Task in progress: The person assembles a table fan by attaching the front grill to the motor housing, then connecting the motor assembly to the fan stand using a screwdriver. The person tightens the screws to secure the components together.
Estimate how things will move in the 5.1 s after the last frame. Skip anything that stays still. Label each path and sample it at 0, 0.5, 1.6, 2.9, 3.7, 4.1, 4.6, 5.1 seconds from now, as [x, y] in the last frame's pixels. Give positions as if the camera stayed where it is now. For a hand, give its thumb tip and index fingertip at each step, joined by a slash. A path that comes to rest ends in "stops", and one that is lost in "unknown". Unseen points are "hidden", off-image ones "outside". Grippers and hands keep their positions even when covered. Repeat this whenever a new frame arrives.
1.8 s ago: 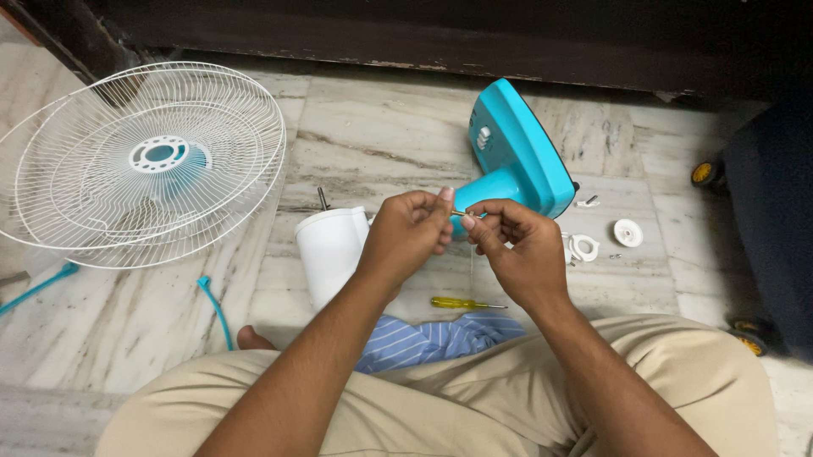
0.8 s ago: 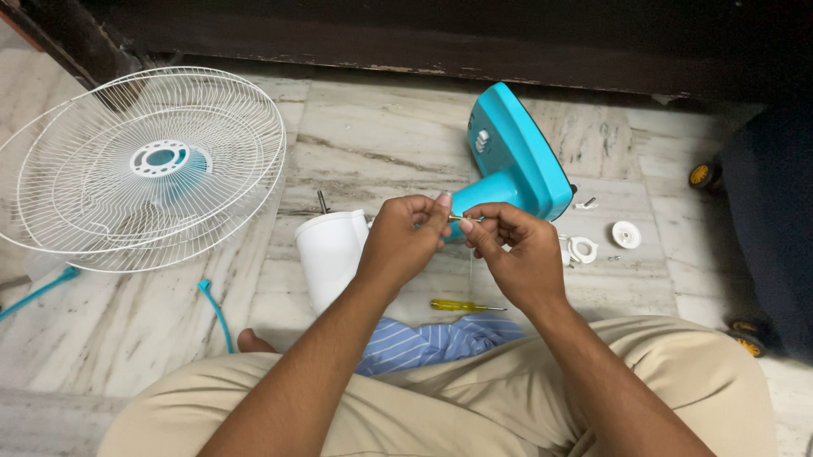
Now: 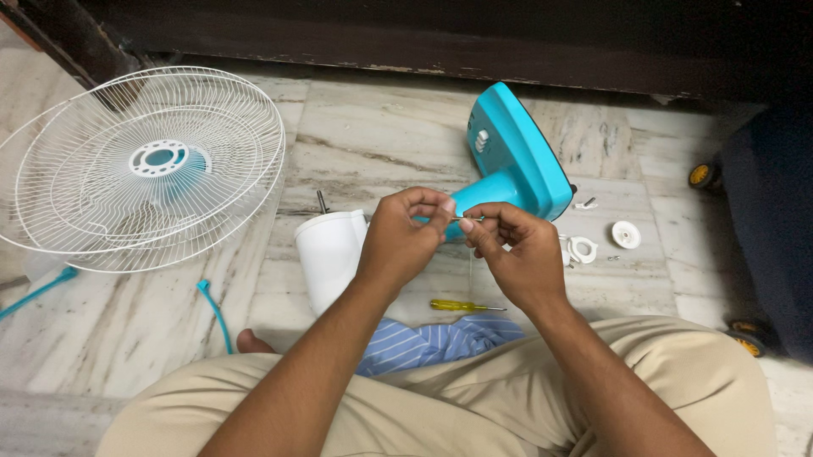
metal bolt: [464, 218] [482, 203] hidden [597, 219] stops
left hand: [452, 207]/[451, 207] [452, 211]/[446, 200] [449, 205]/[447, 205] [403, 256]/[396, 218] [376, 248]/[384, 227] [379, 250]/[384, 229] [379, 249]/[388, 230] [388, 256]/[392, 235]
right hand: [463, 226]/[465, 220] [488, 211]/[489, 202] [595, 231]/[603, 229] [470, 253]/[468, 196] [471, 266]/[463, 199] [475, 253]/[467, 202] [475, 255]/[467, 207] [481, 251]/[485, 199]

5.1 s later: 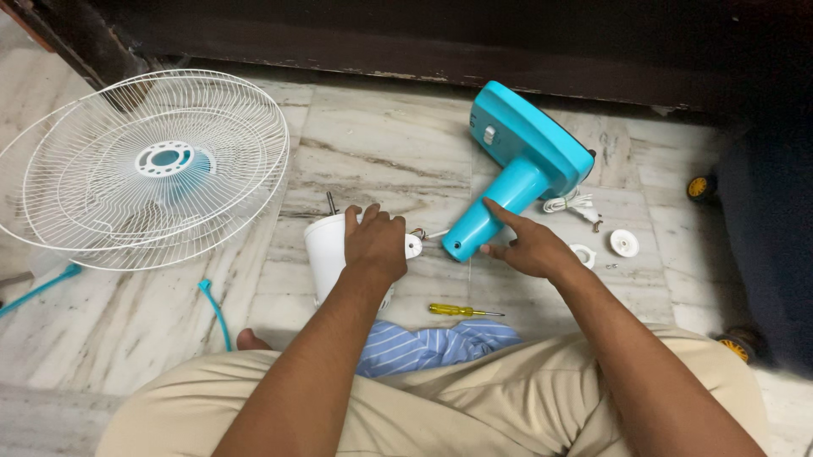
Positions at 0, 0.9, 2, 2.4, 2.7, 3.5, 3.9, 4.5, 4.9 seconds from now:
turquoise fan stand with base: [523, 163] [527, 165] [508, 171] [502, 173] [471, 181] [415, 190] [415, 197] [411, 211] [428, 226]
white fan motor housing: [340, 254] [364, 255] [347, 173] [350, 157] [341, 137] [369, 103] stops
left hand: [392, 255]/[396, 234] [419, 286]/[347, 202] [338, 193]/[304, 159] [346, 195]/[309, 146] [354, 170]/[315, 131] [427, 246]/[395, 212] [414, 242]/[393, 191] [384, 257]/[394, 208] [394, 269]/[407, 220]
right hand: [484, 252]/[488, 202] [556, 184]/[604, 140] [527, 182]/[555, 175] [512, 190]/[541, 167] [473, 214]/[504, 177] [413, 281]/[425, 206] [453, 233]/[462, 190] [459, 225]/[483, 182] [475, 217]/[499, 198]

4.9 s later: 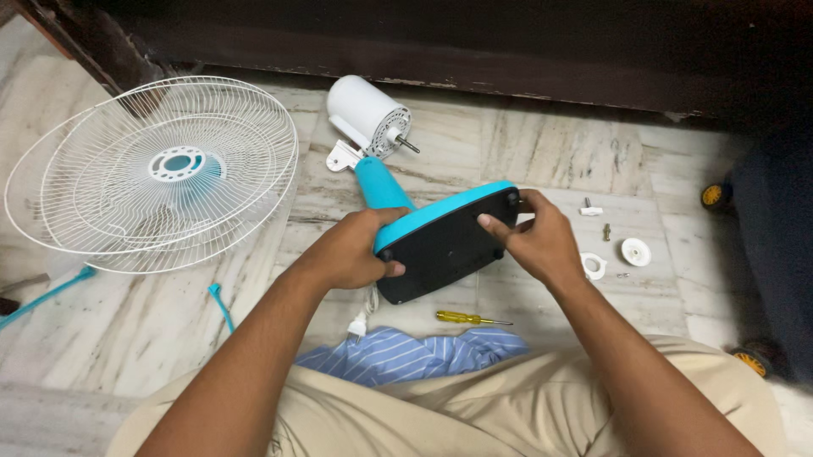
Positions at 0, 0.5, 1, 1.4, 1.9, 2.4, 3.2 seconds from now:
turquoise fan stand with base: [434, 231] [450, 212] [456, 207] [458, 210] [454, 205] [465, 203] [462, 208]
yellow screwdriver: [467, 317] [467, 317] [467, 317] [460, 311] [509, 233] [586, 270] [490, 263]
left hand: [400, 274]/[413, 224] [428, 240]/[427, 188] [435, 240]/[431, 185] [431, 247]/[425, 198] [437, 232]/[430, 183] [437, 238]/[414, 190] [417, 215]/[423, 195]
right hand: [482, 221]/[507, 201] [500, 211]/[524, 172] [488, 240]/[510, 228] [460, 327]/[463, 307] [499, 243]/[506, 218] [517, 270]/[526, 269] [469, 249]/[452, 273]

